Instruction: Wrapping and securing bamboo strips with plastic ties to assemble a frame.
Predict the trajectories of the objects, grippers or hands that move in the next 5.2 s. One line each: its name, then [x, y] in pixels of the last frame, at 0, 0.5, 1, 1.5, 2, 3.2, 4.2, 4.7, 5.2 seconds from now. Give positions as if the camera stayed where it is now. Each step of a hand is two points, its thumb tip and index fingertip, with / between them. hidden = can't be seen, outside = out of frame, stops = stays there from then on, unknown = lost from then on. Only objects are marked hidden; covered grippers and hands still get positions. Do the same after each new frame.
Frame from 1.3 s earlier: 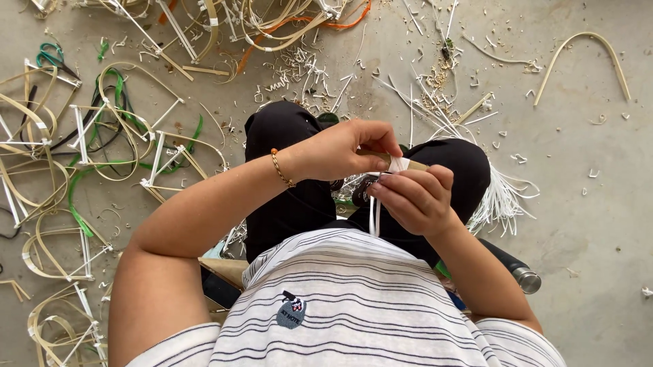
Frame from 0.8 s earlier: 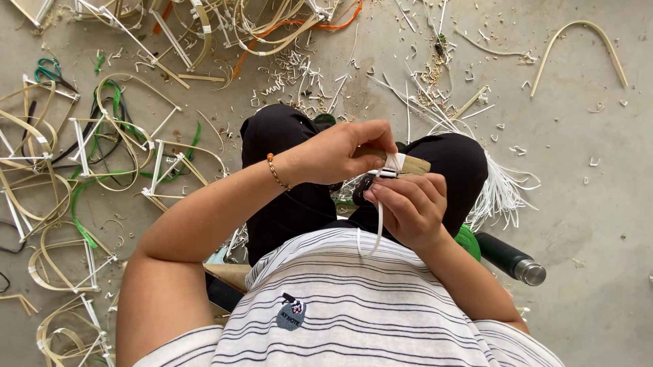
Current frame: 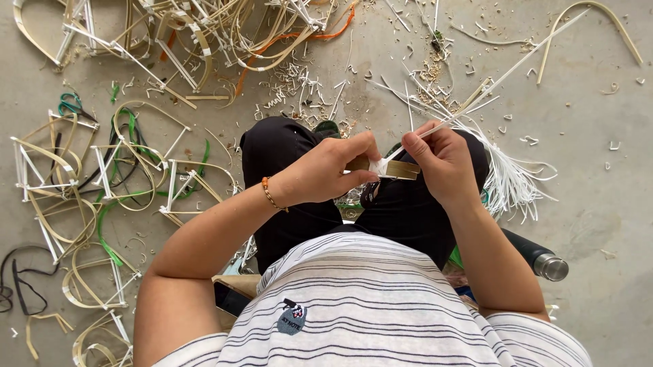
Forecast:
curved bamboo frame with white crossbars: [382, 169] [377, 168] [374, 169] [385, 176] [374, 169] [360, 165] [371, 164] [374, 137] [365, 169]
white plastic tie strip: [454, 117] [391, 116] [390, 217] [481, 137] [442, 133] [360, 120] [437, 121] [481, 129] [467, 194]
left hand: [375, 181]/[371, 162] [371, 179]/[381, 157] [370, 177]/[378, 159] [384, 186]/[379, 168] [389, 183]/[373, 159] [371, 164]/[355, 141] [373, 182]/[351, 180] [384, 150]/[377, 135] [363, 174]/[369, 149]
right hand: [411, 137]/[409, 144] [390, 152]/[396, 161] [379, 196]/[377, 192] [559, 59]/[541, 57] [396, 143]/[393, 131] [369, 182]/[359, 177] [398, 139]/[402, 138] [423, 135]/[427, 130] [404, 170]/[402, 159]

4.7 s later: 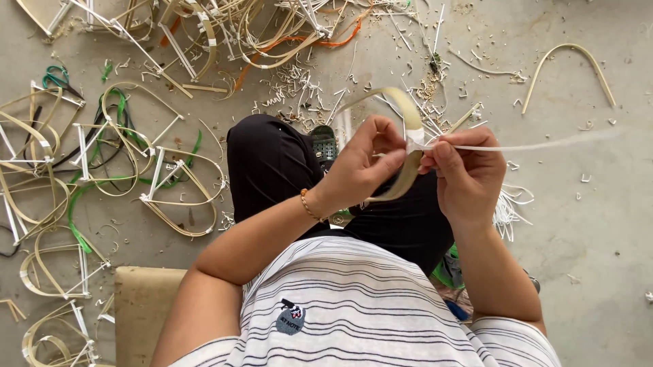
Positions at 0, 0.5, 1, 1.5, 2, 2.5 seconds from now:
curved bamboo frame with white crossbars: [393, 143] [384, 171] [389, 173] [380, 132] [458, 141] [379, 106]
white plastic tie strip: [500, 148] [482, 206] [450, 256] [396, 87] [370, 88] [418, 130]
left hand: [402, 156]/[396, 141] [380, 176]/[390, 152] [380, 171]/[392, 156] [360, 73]/[370, 59] [370, 146]/[372, 142] [371, 150]/[376, 147]
right hand: [443, 146]/[447, 142] [424, 177]/[423, 166] [405, 215]/[402, 208] [508, 140]/[504, 115] [369, 137]/[361, 112] [455, 127]/[466, 129]

